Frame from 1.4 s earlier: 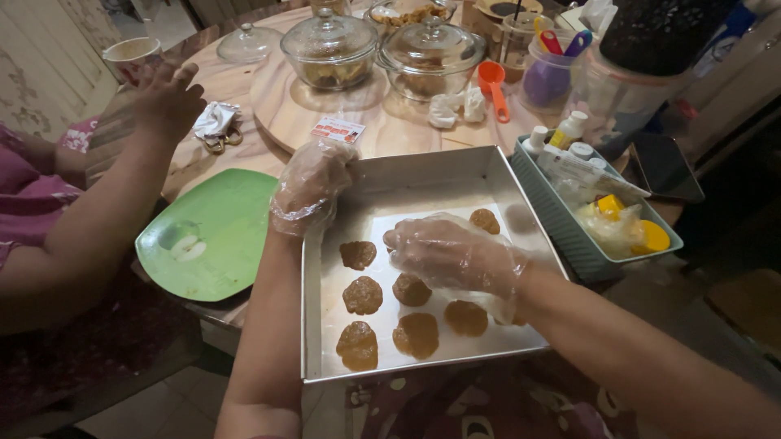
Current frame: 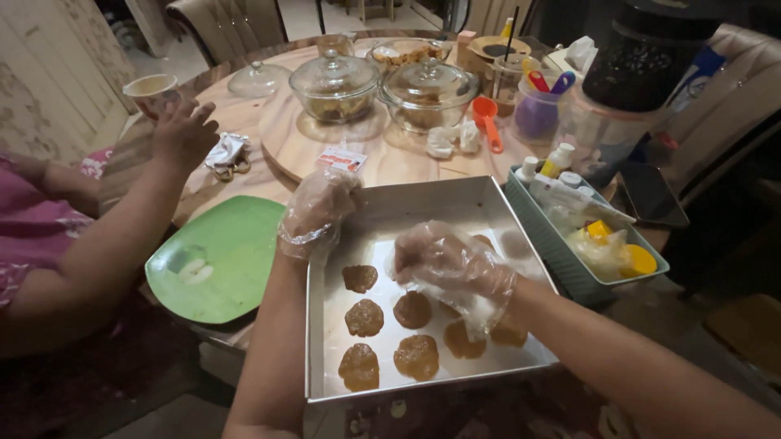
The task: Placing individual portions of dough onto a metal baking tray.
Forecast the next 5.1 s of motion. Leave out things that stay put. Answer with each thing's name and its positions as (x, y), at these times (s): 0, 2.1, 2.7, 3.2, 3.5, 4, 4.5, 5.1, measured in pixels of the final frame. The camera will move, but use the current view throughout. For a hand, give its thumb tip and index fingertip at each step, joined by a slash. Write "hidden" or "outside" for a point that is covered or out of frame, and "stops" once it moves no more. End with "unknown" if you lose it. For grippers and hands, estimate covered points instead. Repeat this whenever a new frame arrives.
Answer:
left hand: (361, 201)/(366, 194) (351, 174)/(350, 173) (354, 201)/(348, 203) (351, 196)/(347, 195) (351, 188)/(348, 190) stops
right hand: (395, 277)/(390, 260) (438, 236)/(446, 230) (431, 244)/(432, 242) (431, 277)/(445, 276) (443, 257)/(449, 274) (459, 258)/(428, 245) (422, 244)/(430, 250) (412, 247)/(410, 241)

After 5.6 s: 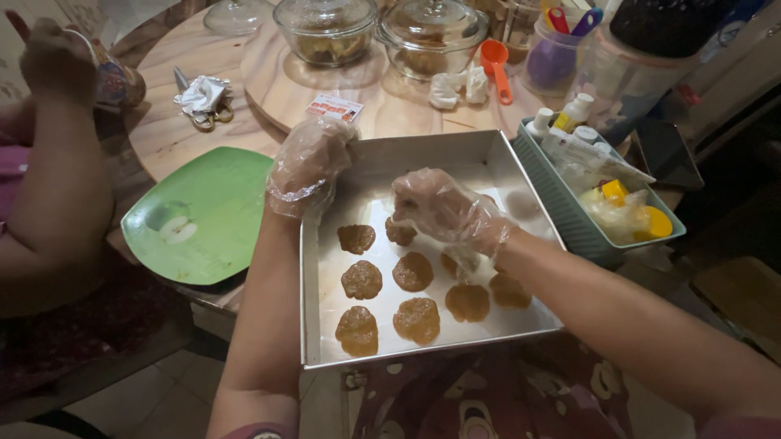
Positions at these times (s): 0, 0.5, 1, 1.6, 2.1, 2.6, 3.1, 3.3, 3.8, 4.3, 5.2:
left hand: (334, 140)/(334, 129) (352, 147)/(348, 156) (351, 135)/(352, 150) (351, 140)/(351, 146) (347, 141)/(349, 147) (348, 146)/(347, 149) (350, 144)/(352, 146) (349, 144)/(352, 146) (349, 146)/(352, 152) (351, 148)/(351, 156) (349, 142)/(346, 152)
right hand: (400, 210)/(409, 211) (419, 209)/(409, 198) (394, 219)/(391, 220) (386, 230)/(379, 218) (397, 238)/(385, 213) (388, 223)/(388, 210) (408, 243)/(389, 214) (410, 231)/(386, 198) (393, 220)/(378, 210) (403, 226)/(364, 212) (391, 217)/(365, 202)

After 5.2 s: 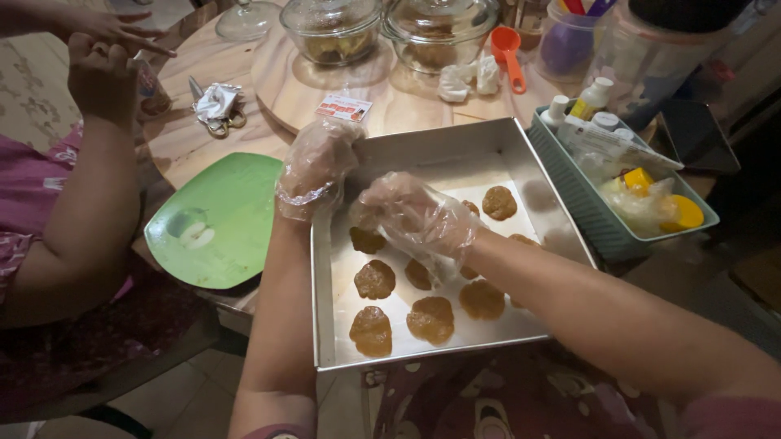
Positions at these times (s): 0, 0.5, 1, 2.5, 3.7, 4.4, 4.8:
left hand: (353, 144)/(350, 155) (360, 145)/(361, 151) (359, 158)/(363, 145) (353, 144)/(356, 153) (352, 147)/(351, 157) (362, 153)/(351, 142) (357, 143)/(353, 151)
right hand: (392, 222)/(365, 208) (394, 220)/(379, 217) (381, 232)/(374, 228) (374, 239)/(363, 254) (397, 246)/(358, 253) (375, 266)/(363, 266) (392, 255)/(367, 258)

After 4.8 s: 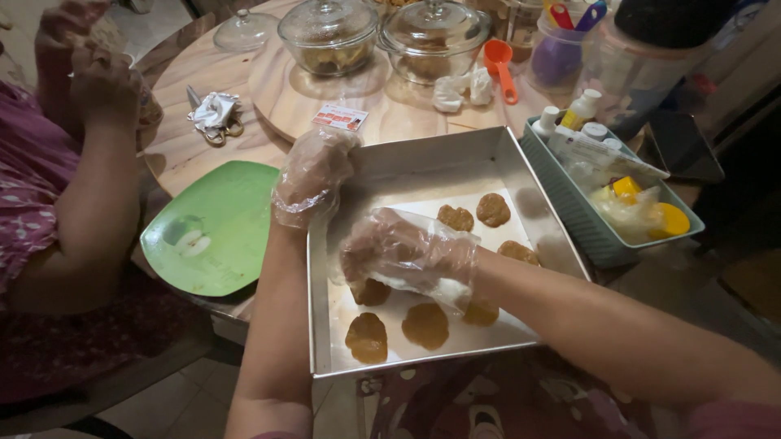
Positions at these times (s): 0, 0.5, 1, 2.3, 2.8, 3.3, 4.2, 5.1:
left hand: (352, 154)/(348, 161) (348, 161)/(351, 162) (355, 172)/(349, 183) (347, 151)/(348, 156) (357, 162)/(352, 171) (366, 159)/(365, 157) (356, 163)/(367, 143) (358, 147)/(356, 153)
right hand: (385, 263)/(360, 266) (333, 263)/(327, 271) (368, 215)/(366, 221) (358, 220)/(357, 231) (361, 211)/(365, 220) (381, 219)/(373, 221) (385, 231)/(386, 197) (404, 219)/(395, 208)

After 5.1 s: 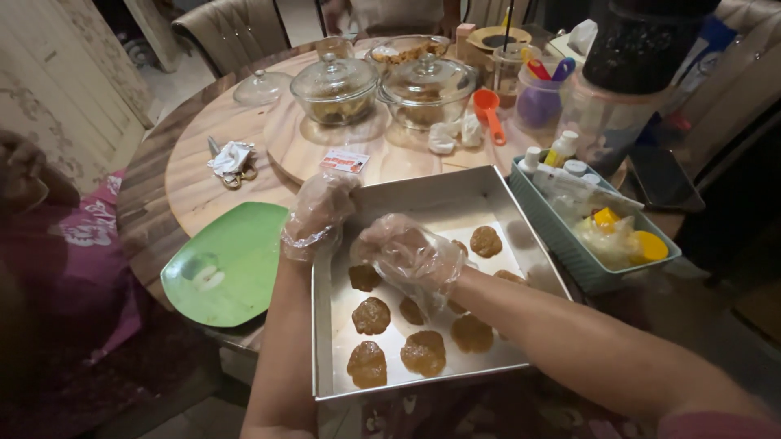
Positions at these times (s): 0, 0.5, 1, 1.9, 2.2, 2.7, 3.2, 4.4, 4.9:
left hand: (352, 190)/(350, 196) (357, 191)/(358, 189) (353, 192)/(360, 191) (357, 192)/(361, 200) (352, 189)/(351, 184) (361, 195)/(355, 189) (348, 191)/(348, 184) (354, 203)/(358, 189) (353, 189)/(350, 178)
right hand: (391, 257)/(382, 247) (378, 255)/(376, 253) (384, 243)/(377, 236) (398, 255)/(407, 261) (407, 262)/(402, 243) (404, 260)/(386, 239) (397, 252)/(386, 259) (378, 248)/(366, 231) (380, 242)/(374, 243)

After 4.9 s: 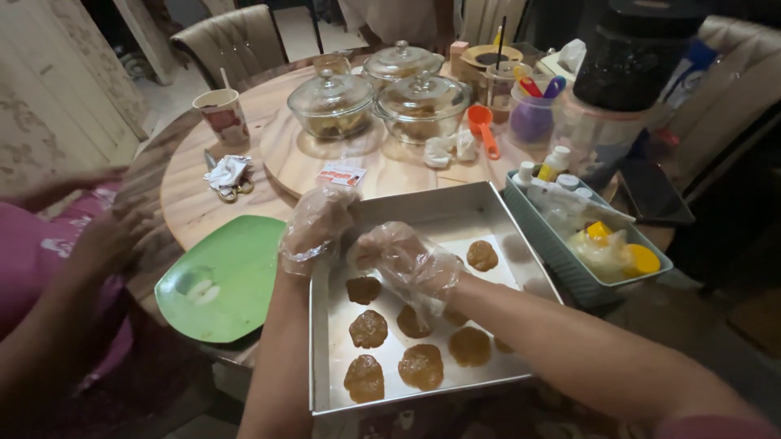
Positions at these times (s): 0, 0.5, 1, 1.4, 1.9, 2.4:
left hand: (348, 199)/(345, 189) (347, 209)/(351, 201) (348, 212)/(353, 202) (347, 216)/(350, 201) (351, 213)/(352, 197) (349, 209)/(355, 198)
right hand: (375, 252)/(369, 253) (363, 249)/(364, 255) (360, 247)/(363, 257) (359, 248)/(359, 254) (365, 253)/(360, 254) (361, 258)/(353, 253)

